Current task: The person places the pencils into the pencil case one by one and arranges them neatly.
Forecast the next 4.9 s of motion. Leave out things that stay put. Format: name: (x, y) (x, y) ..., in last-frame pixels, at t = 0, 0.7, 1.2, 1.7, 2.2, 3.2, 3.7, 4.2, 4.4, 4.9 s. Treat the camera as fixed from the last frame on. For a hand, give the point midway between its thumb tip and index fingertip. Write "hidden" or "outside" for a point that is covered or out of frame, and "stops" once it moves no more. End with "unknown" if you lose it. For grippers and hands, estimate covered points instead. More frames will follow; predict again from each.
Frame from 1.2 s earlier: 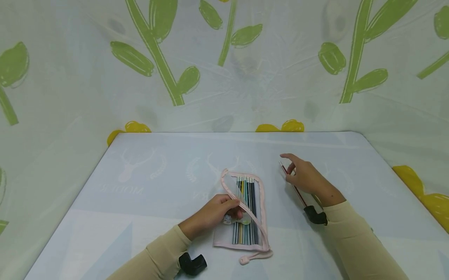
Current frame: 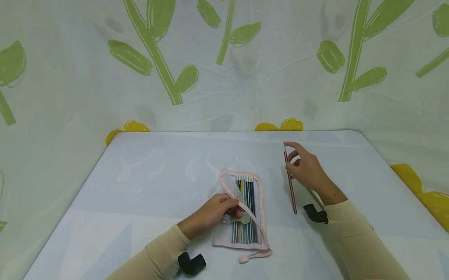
red pencil: (290, 180) (282, 184) (277, 185) (271, 188) (266, 192) (262, 198) (261, 202) (260, 205) stops
right hand: (284, 153) (278, 156) (278, 157) (275, 160) (269, 164) (262, 171) (260, 175) (257, 178) (256, 179) (255, 182)

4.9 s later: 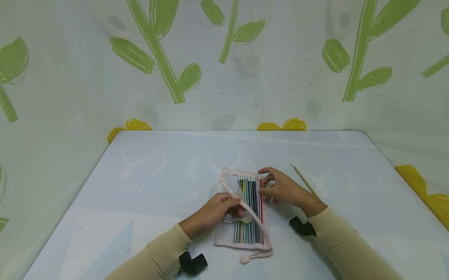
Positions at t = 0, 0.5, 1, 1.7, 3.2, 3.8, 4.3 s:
right hand: (257, 182) (255, 184) (254, 185) (253, 186) (265, 173) (273, 170) (284, 165)

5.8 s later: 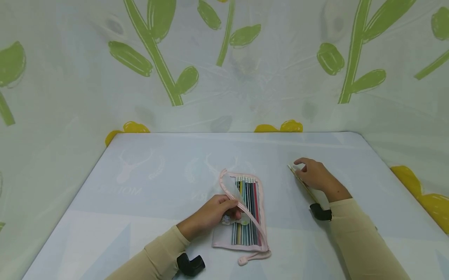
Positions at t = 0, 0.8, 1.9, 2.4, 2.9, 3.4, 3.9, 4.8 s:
gold pencil: (304, 187) (303, 186) (302, 186) (298, 183) (291, 182) (284, 183) (278, 183) (266, 188)
right hand: (295, 169) (293, 172) (291, 168) (289, 160) (287, 156) (283, 156) (279, 157) (269, 161)

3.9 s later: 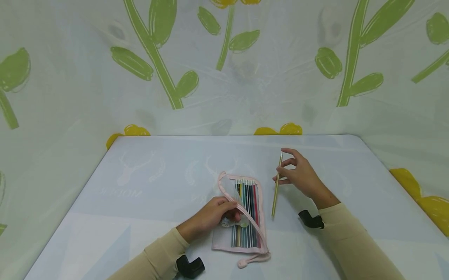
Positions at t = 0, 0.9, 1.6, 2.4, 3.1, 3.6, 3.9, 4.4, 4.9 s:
gold pencil: (277, 185) (265, 190) (259, 196) (256, 203) (254, 209) (252, 212) (252, 213) stops
right hand: (278, 159) (268, 163) (260, 169) (255, 178) (251, 185) (248, 188) (248, 190) (250, 186) (263, 188)

